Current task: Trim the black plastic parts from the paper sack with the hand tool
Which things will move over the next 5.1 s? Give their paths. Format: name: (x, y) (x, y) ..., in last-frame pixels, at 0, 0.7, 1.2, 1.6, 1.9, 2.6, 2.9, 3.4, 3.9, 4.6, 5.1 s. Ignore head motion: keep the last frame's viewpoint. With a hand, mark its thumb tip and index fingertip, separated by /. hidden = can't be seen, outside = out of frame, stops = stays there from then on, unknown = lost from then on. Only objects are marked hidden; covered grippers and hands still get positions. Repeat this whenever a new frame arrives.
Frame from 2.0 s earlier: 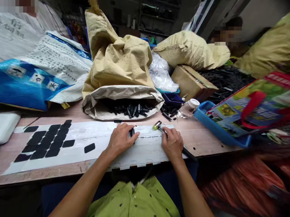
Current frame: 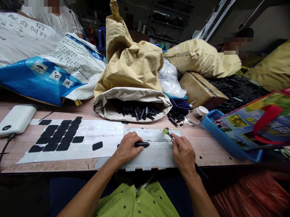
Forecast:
small mallet with yellow-green tip: (169, 134) (172, 132) (172, 132) (172, 132) (173, 133) (173, 134) (172, 134) (149, 143) (165, 137) (169, 133) (169, 133)
black plastic pen-shaped part: (141, 144) (150, 194) hidden hidden hidden hidden hidden hidden hidden hidden hidden
black plastic pen-shaped part: hidden hidden hidden hidden hidden (141, 142) (142, 141) (140, 142) (142, 142) (152, 175) hidden
left hand: (142, 147)/(144, 144) (149, 200)/(151, 195) unknown
right hand: (174, 140)/(171, 134) (176, 137)/(174, 132) (176, 137)/(174, 132) (176, 137)/(174, 132) (176, 137)/(174, 131) (175, 136)/(174, 131) (173, 139)/(171, 131) (157, 150)/(150, 140) (169, 143)/(165, 135) (173, 137)/(171, 131) (173, 137)/(171, 132)

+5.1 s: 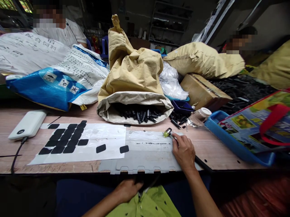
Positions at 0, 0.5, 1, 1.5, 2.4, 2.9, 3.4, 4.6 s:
small mallet with yellow-green tip: (171, 135) (172, 135) (172, 135) (172, 136) (152, 144) (167, 137) (170, 137) (170, 137)
left hand: (143, 184)/(143, 185) (130, 110)/(127, 113) (126, 112)/(122, 114) (146, 145)/(145, 142) (145, 146)/(145, 143) (144, 146)/(144, 143) (145, 145)/(145, 143) (142, 180)/(141, 181)
right hand: (175, 140)/(173, 134) (175, 139)/(173, 134) (175, 139)/(173, 134) (174, 139)/(173, 134) (158, 150)/(152, 141) (171, 142)/(167, 136) (174, 140)/(171, 135) (174, 140)/(172, 135)

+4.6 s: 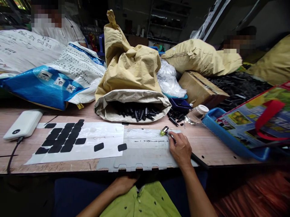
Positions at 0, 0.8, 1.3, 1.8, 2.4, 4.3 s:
small mallet with yellow-green tip: (168, 134) (168, 134) (168, 134) (170, 132) (146, 143) (167, 135)
black plastic pen-shaped part: hidden hidden (143, 130) (140, 141) (138, 140) hidden
left hand: (141, 177)/(139, 178) (143, 113)/(137, 112) (142, 130)/(142, 129) (140, 142)/(140, 140) (140, 143)/(141, 140) (138, 176)/(138, 174)
right hand: (172, 137)/(169, 133) (172, 137)/(170, 132) (172, 137)/(170, 132) (171, 136)/(169, 131) (152, 146)/(146, 139) (170, 137)/(168, 132)

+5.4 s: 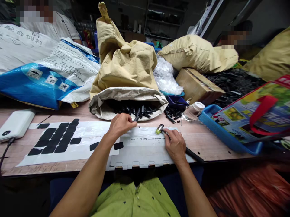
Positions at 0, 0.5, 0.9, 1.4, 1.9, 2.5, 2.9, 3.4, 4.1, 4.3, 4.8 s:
small mallet with yellow-green tip: (164, 132) (163, 131) (152, 136) (145, 141) (158, 134) (162, 131) stops
black plastic pen-shaped part: (135, 120) (139, 140) (139, 140) (137, 141) (138, 140) (139, 141) (147, 199) hidden hidden hidden hidden
black plastic pen-shaped part: hidden hidden hidden hidden hidden hidden hidden hidden (138, 111) (137, 116) (137, 140)
left hand: (135, 124)/(132, 126) (139, 142)/(137, 140) (139, 143)/(139, 140) (138, 143)/(139, 140) (137, 144)/(138, 140) (138, 143)/(139, 140) (144, 193)/(144, 196) unknown
right hand: (167, 134)/(164, 129) (167, 134)/(164, 129) (156, 140)/(151, 133) (151, 144)/(145, 137) (162, 137)/(158, 131) (166, 134)/(163, 130) stops

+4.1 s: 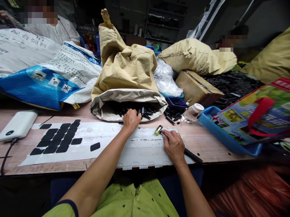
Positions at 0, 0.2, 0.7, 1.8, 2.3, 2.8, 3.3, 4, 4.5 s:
small mallet with yellow-green tip: (162, 133) (162, 133) (162, 133) (147, 138) (145, 140) (158, 134) (160, 134) stops
black plastic pen-shaped part: (139, 113) (137, 117) (137, 141) (136, 140) (136, 140) (136, 141) (136, 141) (145, 196) hidden
left hand: (139, 114)/(137, 115) (137, 119)/(136, 120) (138, 142)/(138, 139) (137, 144)/(138, 140) (136, 143)/(138, 140) (136, 143)/(138, 139) (136, 141)/(139, 139) (144, 190)/(143, 196) (146, 186)/(150, 182)
right hand: (165, 135)/(163, 131) (165, 135)/(163, 131) (166, 135)/(163, 130) (150, 142)/(145, 137) (149, 145)/(143, 138) (161, 138)/(157, 132) (163, 137)/(161, 132) stops

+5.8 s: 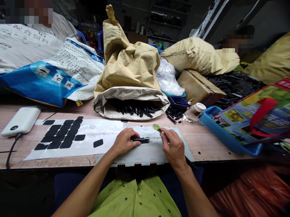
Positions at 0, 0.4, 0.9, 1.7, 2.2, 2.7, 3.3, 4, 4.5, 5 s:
small mallet with yellow-green tip: (160, 131) (145, 137) (149, 139) (166, 131) (166, 131) (166, 131) (166, 131) (166, 130) (143, 140) (160, 131)
black plastic pen-shaped part: (140, 140) (139, 138) (139, 139) (144, 149) hidden hidden hidden hidden hidden hidden
black plastic pen-shaped part: hidden hidden hidden hidden hidden hidden (138, 128) (141, 139) (137, 138) (141, 139)
left hand: (139, 142)/(139, 139) (138, 142)/(138, 139) (138, 142)/(139, 138) (140, 152)/(142, 152) (133, 176)/(132, 178) (127, 107)/(127, 109) (137, 130)/(135, 129) (140, 142)/(140, 138) stops
right hand: (162, 134)/(159, 129) (149, 140)/(143, 135) (154, 141)/(149, 137) (168, 133)/(166, 129) (168, 133)/(166, 129) (167, 133)/(166, 128) (168, 133)/(166, 128) (166, 133)/(163, 128) (149, 142)/(143, 137) (162, 134)/(158, 129)

